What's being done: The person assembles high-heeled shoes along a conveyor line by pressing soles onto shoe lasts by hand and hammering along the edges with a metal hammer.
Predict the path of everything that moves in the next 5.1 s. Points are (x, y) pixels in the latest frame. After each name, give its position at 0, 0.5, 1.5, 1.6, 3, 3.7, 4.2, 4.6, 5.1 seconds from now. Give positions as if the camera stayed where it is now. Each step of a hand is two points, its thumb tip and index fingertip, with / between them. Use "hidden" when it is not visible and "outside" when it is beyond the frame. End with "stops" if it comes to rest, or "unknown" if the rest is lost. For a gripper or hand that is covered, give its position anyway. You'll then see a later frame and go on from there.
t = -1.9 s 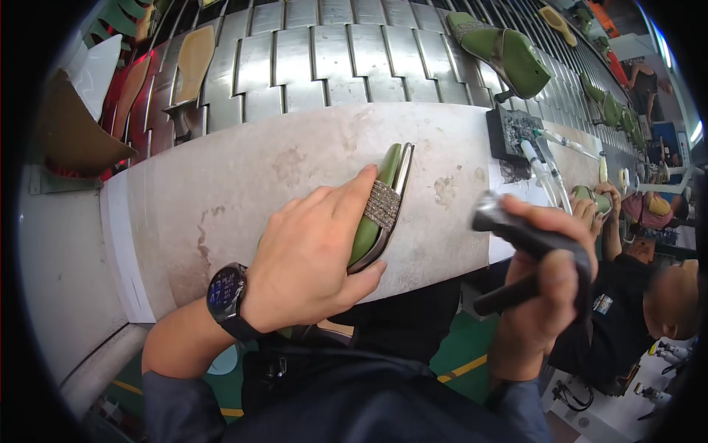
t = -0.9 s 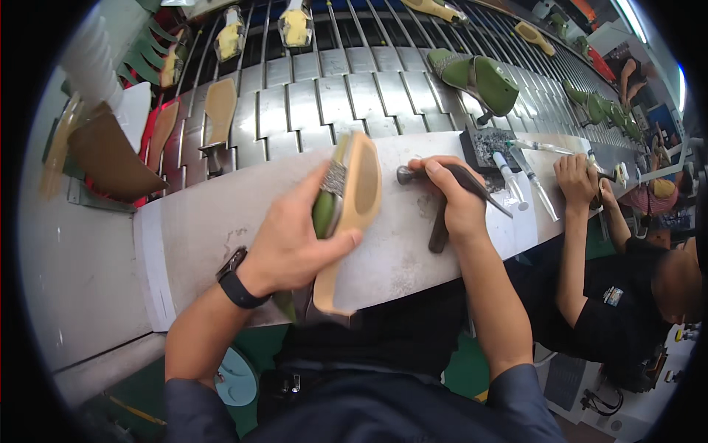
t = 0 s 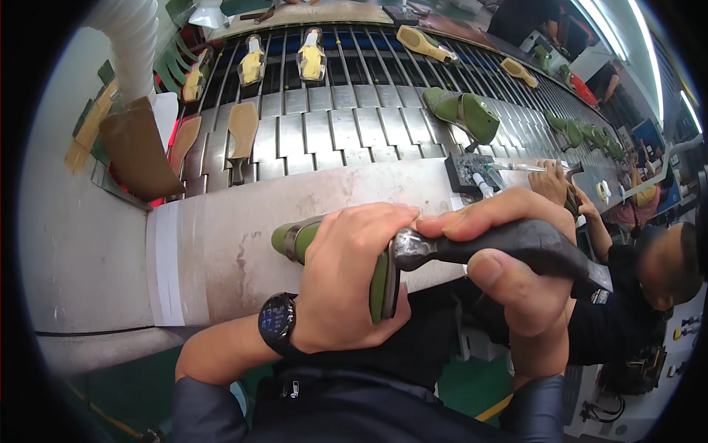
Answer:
metal cobbler's hammer: (509, 246) (407, 316) (402, 307) (404, 298) (402, 270) (360, 201) (375, 213) (390, 299) (374, 233)
heeled silver sandal on green last: (360, 266) (307, 255) (301, 256) (301, 257) (303, 250) (302, 255) (295, 252) stops
left hand: (398, 279)/(405, 212) (349, 315)/(315, 280) (329, 308)/(323, 293) (330, 307)/(323, 292) (333, 318)/(326, 299) (335, 326)/(329, 305) (323, 307)/(318, 293) stops
right hand: (462, 271)/(452, 226) (391, 302)/(381, 292) (365, 310)/(362, 286) (367, 299)/(363, 278) (365, 268)/(356, 256) (320, 205)/(319, 199) (334, 225)/(335, 231) (367, 287)/(367, 257) (335, 234)/(332, 224)

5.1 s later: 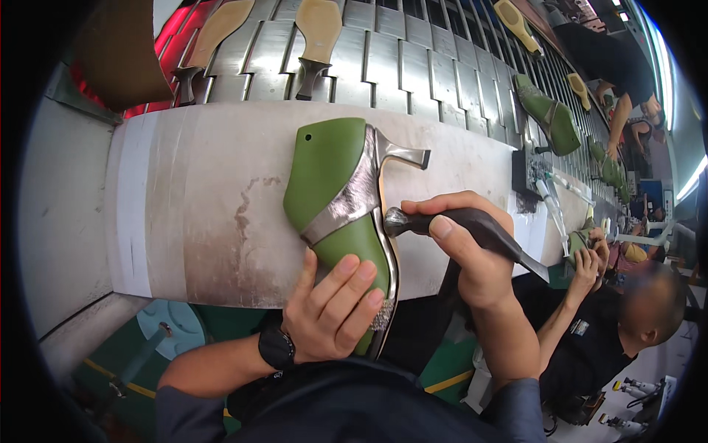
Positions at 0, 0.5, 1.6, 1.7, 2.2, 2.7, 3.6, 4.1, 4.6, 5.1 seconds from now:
metal cobbler's hammer: (467, 229) (463, 194) (468, 235) stops
heeled silver sandal on green last: (345, 219) (338, 221) (482, 127) (491, 62) (486, 66) stops
tan sole with heel: (316, 40) (316, 40) (316, 40) (316, 40) (316, 40) (332, 23) (428, 75) (474, 110) (409, 192) (393, 169)
green last with silver upper: hidden outside outside outside outside outside outside (256, 25) (205, 227) (201, 228)
left hand: (369, 300)/(374, 288) (369, 308)/(371, 291) (286, 256)/(283, 215) (270, 256)/(267, 216) (287, 250)/(283, 211) (351, 62)/(336, 45) outside (187, 144)/(158, 45) (182, 272)/(132, 225) (184, 272)/(135, 243)
right hand: (431, 221)/(423, 202) (401, 202)/(403, 197) (501, 174)/(472, 133) (481, 78)/(485, 71) (454, 154)/(452, 150) (424, 122)/(425, 108) (431, 107)/(419, 104) (455, 120)/(484, 103) (412, 245)/(415, 214) (360, 179)/(367, 221)

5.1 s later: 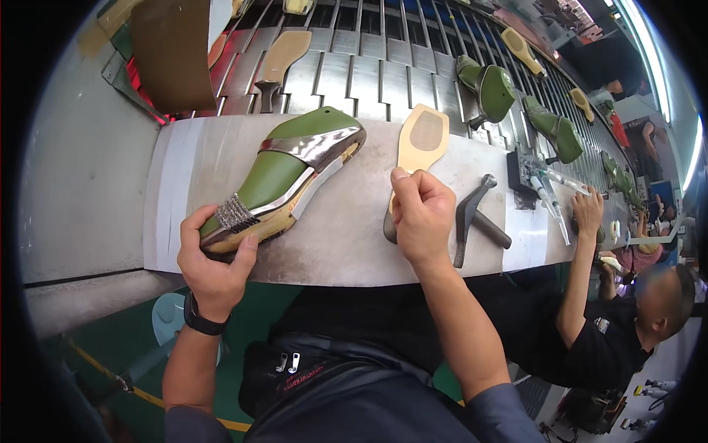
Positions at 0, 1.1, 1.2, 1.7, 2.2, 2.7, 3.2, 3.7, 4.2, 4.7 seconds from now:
tan sole with heel: (417, 157) (445, 245) (444, 244) (437, 238) (442, 242) (447, 169) (492, 121) outside outside outside
green last with silver upper: (288, 179) (285, 178) (283, 180) (296, 180) (289, 178) (287, 182) (287, 180) (288, 171) (277, 188) (274, 247)
left hand: (249, 231)/(212, 200) (224, 224)/(193, 198) (223, 224)/(192, 198) (238, 228)/(204, 198) (239, 230)/(207, 200) (245, 229)/(212, 201) (243, 224)/(210, 199) (234, 250)/(201, 221) (204, 278)/(198, 259) (210, 328)/(194, 323)
right hand: (394, 166)/(399, 198) (430, 298)/(415, 288) (430, 297)/(412, 291) (398, 311)/(400, 287) (404, 319)/(409, 288) (405, 200)/(410, 183) (443, 143)/(467, 105) outside outside outside

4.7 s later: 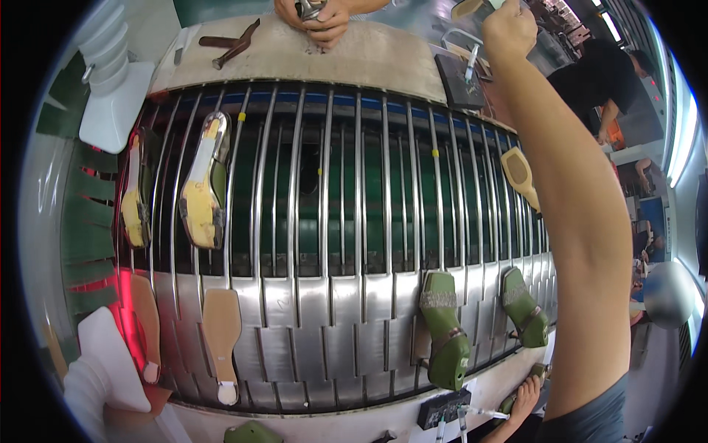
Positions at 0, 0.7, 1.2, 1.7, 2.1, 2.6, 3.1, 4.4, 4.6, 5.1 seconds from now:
tan sole with heel: (470, 8) (411, 41) (417, 42) (408, 36) (408, 36) (408, 36) (408, 36) (408, 36) hidden hidden
green last with silver upper: (252, 434) hidden hidden (245, 442) (293, 429) (527, 94) (434, 42) (421, 27) (193, 354) (193, 354)
left hand: outside outside outside outside outside (418, 391)/(399, 348) outside/(319, 435) (274, 411)/(266, 399) (238, 404)/(227, 390) (229, 222)/(167, 183)
right hand: (514, 1)/(509, 9) (424, 77)/(440, 55) (423, 74)/(439, 54) outside outside/(305, 432) (489, 115)/(505, 109) (444, 46)/(461, 55) (446, 49)/(472, 54) (359, 103)/(363, 78) (218, 403)/(209, 390)

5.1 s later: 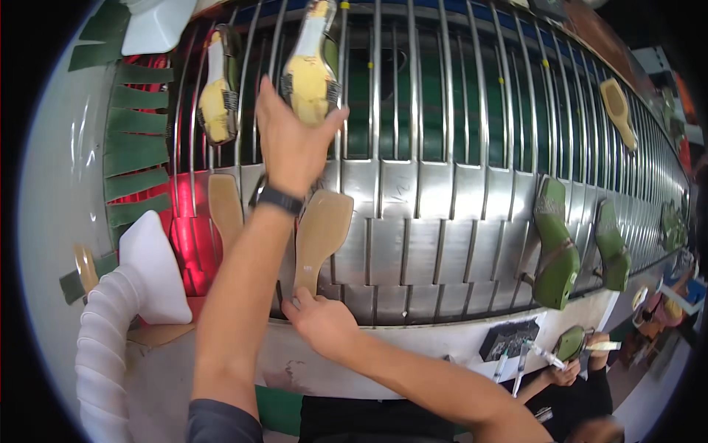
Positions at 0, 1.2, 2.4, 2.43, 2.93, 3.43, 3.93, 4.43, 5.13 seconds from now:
tan sole with heel: (319, 238) (380, 389) (388, 378) (390, 370) (378, 384) outside outside stops
green last with silver upper: (312, 64) (287, 377) (282, 393) (280, 389) (287, 415) outside outside stops
left hand: (336, 106)/(261, 73) (282, 382)/(259, 396) (229, 421)/(238, 402) (233, 418)/(242, 397) (245, 434)/(269, 421) outside outside outside outside
right hand: (300, 320)/(291, 305) (393, 401)/(401, 384) (389, 404)/(389, 392) (386, 398)/(384, 386) (370, 393)/(365, 386) outside outside/(320, 440) stops

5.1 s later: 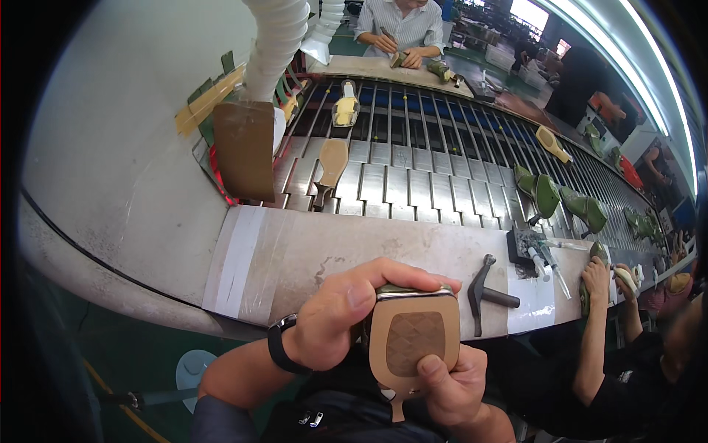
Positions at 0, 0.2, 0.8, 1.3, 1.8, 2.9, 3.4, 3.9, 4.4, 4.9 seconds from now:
tan sole with heel: (412, 350) (420, 342) (448, 296) (412, 339) (375, 360) (284, 312) (336, 289) (386, 331) (359, 292) (343, 283)
green last with silver upper: (404, 296) (407, 292) (403, 295) (399, 298) (374, 325) (317, 295) (351, 278) (394, 308) (348, 280) (337, 264)
left hand: (373, 289)/(428, 272) (385, 274)/(437, 280) (429, 249)/(450, 216) (389, 309)/(419, 268) (373, 320)/(355, 310) (277, 257)/(268, 248) (356, 272)/(342, 244) (299, 243)/(349, 263) (334, 215)/(377, 253) (307, 220)/(371, 258)
right hand: (423, 359)/(399, 352) (434, 350)/(404, 345) (463, 293)/(433, 290) (415, 348)/(399, 350) (372, 376)/(378, 385) (324, 337)/(335, 332) (334, 310)/(357, 245) (462, 347)/(451, 329) (374, 299)/(368, 269) (358, 286)/(357, 268)

